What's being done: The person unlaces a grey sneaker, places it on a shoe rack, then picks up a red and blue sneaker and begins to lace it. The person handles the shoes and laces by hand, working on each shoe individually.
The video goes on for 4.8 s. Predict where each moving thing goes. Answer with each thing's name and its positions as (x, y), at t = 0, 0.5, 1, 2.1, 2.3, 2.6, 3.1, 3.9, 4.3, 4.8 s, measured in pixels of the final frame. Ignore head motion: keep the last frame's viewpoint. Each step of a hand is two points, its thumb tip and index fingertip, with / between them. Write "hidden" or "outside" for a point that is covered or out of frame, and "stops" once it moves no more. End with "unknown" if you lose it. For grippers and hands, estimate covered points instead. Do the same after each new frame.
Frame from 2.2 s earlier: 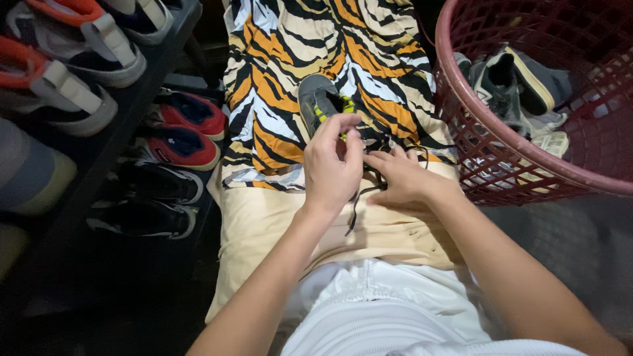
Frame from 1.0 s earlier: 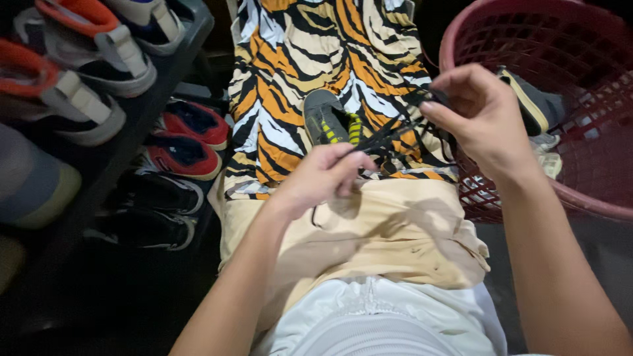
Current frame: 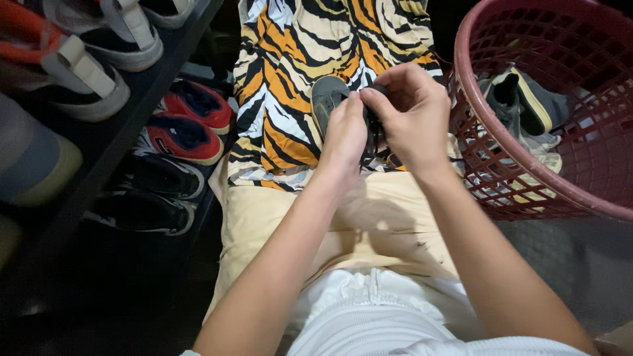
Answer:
small grey sneaker with yellow-striped lining: (333, 109) (333, 109) (333, 109) (338, 117) (340, 115) (346, 116) (367, 58) hidden hidden hidden
black shoelace: (370, 117) (352, 105) (353, 85) hidden hidden hidden hidden hidden hidden hidden
left hand: (352, 96)/(377, 102) (335, 88)/(353, 88) (338, 86)/(336, 87) (335, 112)/(335, 107) (336, 114)/(336, 110) (339, 117)/(332, 111) (336, 71)/(325, 57) unknown
right hand: (365, 91)/(378, 85) (345, 116)/(350, 98) (355, 91)/(369, 85) (345, 162)/(360, 139) (346, 163)/(355, 139) (358, 156)/(367, 134) (396, 99)/(417, 59) unknown

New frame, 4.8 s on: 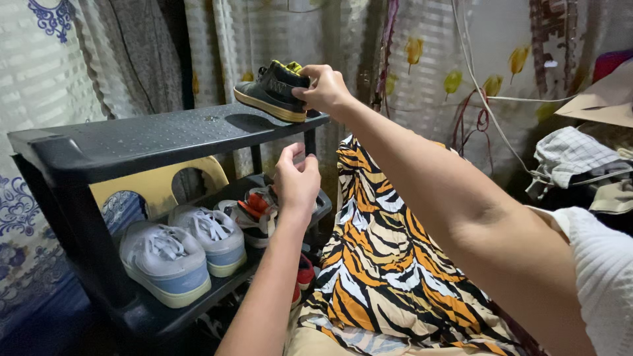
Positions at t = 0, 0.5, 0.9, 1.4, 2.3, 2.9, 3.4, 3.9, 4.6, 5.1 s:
small grey sneaker with yellow-striped lining: (609, 330) (609, 330) (609, 330) (609, 330) (609, 330) (609, 330) (609, 330) (612, 334) (631, 338) (485, 263)
left hand: (311, 159)/(302, 149) (313, 164)/(306, 156) (318, 166)/(309, 158) (324, 169)/(314, 157) (438, 235)/(432, 221) (533, 276)/(531, 266) (583, 286)/(579, 277) (584, 292)/(577, 284) (561, 287)/(559, 283) (457, 276)/(459, 274)
right hand: (295, 93)/(297, 76) (284, 99)/(288, 78) (294, 107)/(301, 76) (327, 151)/(334, 128) (456, 238)/(469, 220) (596, 313)/(592, 307) outside outside outside (498, 265)/(517, 264)

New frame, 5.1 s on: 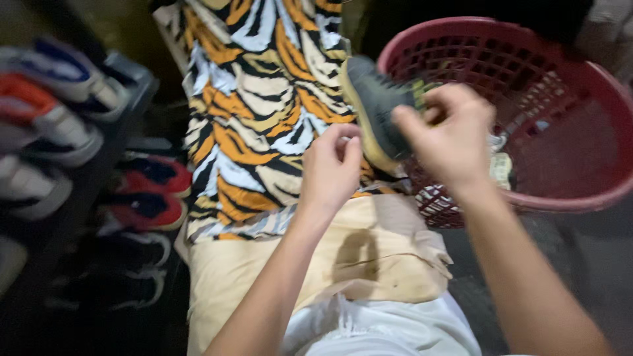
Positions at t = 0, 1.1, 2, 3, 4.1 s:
small grey sneaker with yellow-striped lining: (384, 111) (278, 171) (281, 172) (283, 176) (287, 179)
left hand: (353, 143)/(355, 137) (275, 159)/(272, 159) (288, 174)/(282, 171) (287, 179)/(265, 156) (273, 181)/(243, 164)
right hand: (400, 114)/(421, 104) (290, 178)/(298, 166) (293, 186)/(302, 179) (308, 144)/(307, 139) (291, 215)/(308, 219)

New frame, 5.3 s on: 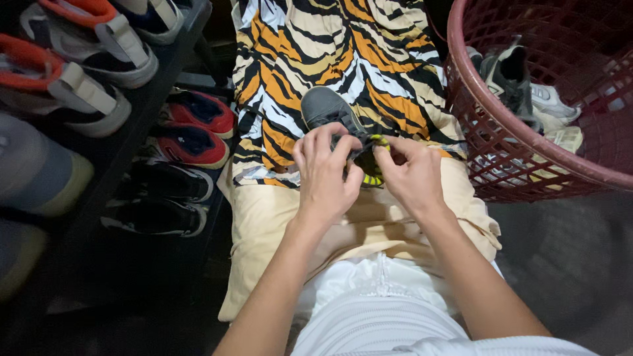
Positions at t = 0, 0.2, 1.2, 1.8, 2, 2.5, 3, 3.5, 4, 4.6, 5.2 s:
small grey sneaker with yellow-striped lining: (338, 129) (336, 129) (369, 112) (390, 112) (362, 117) (360, 108) (379, 111) (358, 116) (343, 114) (355, 112) (330, 123)
left hand: (354, 168)/(356, 149) (356, 164)/(354, 147) (376, 124)/(355, 112) (303, 121)/(295, 125) (363, 119)/(349, 105) (388, 120)/(376, 114) (311, 129)/(299, 130) (362, 135)/(346, 139) (344, 133)/(330, 138) (346, 130)/(334, 136) (322, 136)/(315, 138)
right hand: (381, 150)/(383, 141) (380, 146)/(382, 131) (403, 132)/(412, 111) (421, 125)/(429, 107) (389, 133)/(400, 116) (395, 126)/(405, 112) (407, 115)/(414, 112) (381, 138)/(390, 133) (357, 143)/(360, 117) (391, 114)/(400, 102) (400, 86)/(409, 87)

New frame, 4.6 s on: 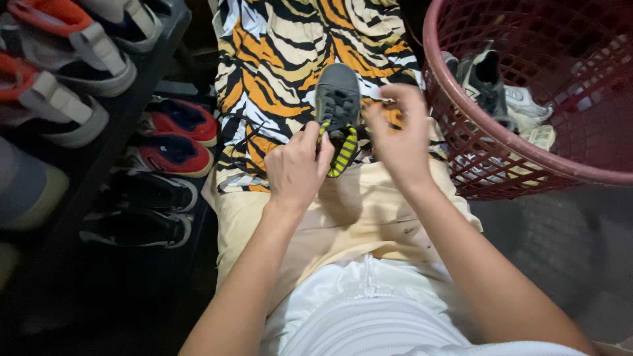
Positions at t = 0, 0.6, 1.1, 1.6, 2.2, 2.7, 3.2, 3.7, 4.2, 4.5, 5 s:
small grey sneaker with yellow-striped lining: (337, 116) (313, 127) (320, 117) (305, 115) (304, 116) (320, 117) (324, 124) (310, 122) (321, 105) (316, 100) (315, 112)
left hand: (329, 133)/(317, 139) (306, 140)/(298, 142) (320, 135)/(308, 139) (295, 129)/(284, 136) (295, 126)/(285, 132) (317, 135)/(307, 138) (308, 135)/(300, 140) (309, 130)/(298, 134) (315, 130)/(305, 142) (328, 129)/(322, 107) (336, 136)/(326, 123)
right hand: (372, 117)/(380, 105) (379, 89)/(388, 90) (327, 138)/(325, 131) (383, 109)/(385, 84) (378, 103)/(381, 108) (327, 120)/(333, 108) (348, 118)/(342, 121) (332, 135)/(351, 125) (354, 121)/(355, 137) (350, 117)/(358, 123) (355, 121)/(367, 129)

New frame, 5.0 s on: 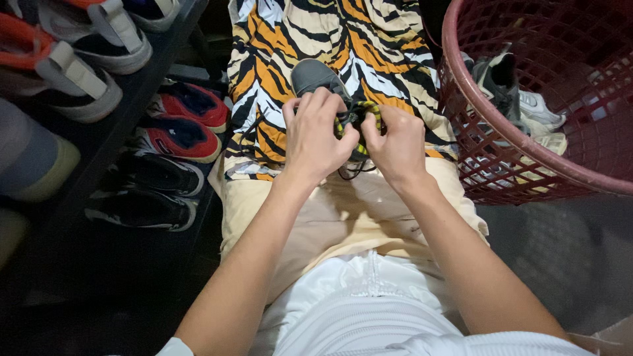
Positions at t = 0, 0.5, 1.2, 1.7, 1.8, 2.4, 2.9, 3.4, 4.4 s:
small grey sneaker with yellow-striped lining: (329, 103) (345, 107) (364, 99) (351, 96) (359, 100) (349, 104) (351, 102) (349, 101) (356, 95)
left hand: (348, 128)/(340, 114) (343, 101)/(332, 95) (307, 107)/(297, 101) (361, 105)/(355, 104) (319, 97)/(317, 96) (362, 113)/(357, 110) (316, 88)/(317, 93) (363, 110)/(339, 117) (345, 116)/(336, 113)
right hand: (369, 114)/(380, 123) (375, 114)/(383, 120) (397, 105)/(404, 111) (385, 111)/(390, 110) (392, 108)/(397, 109) (378, 116)/(388, 122) (379, 105)/(385, 112) (376, 108)/(387, 115) (358, 114)/(361, 107)

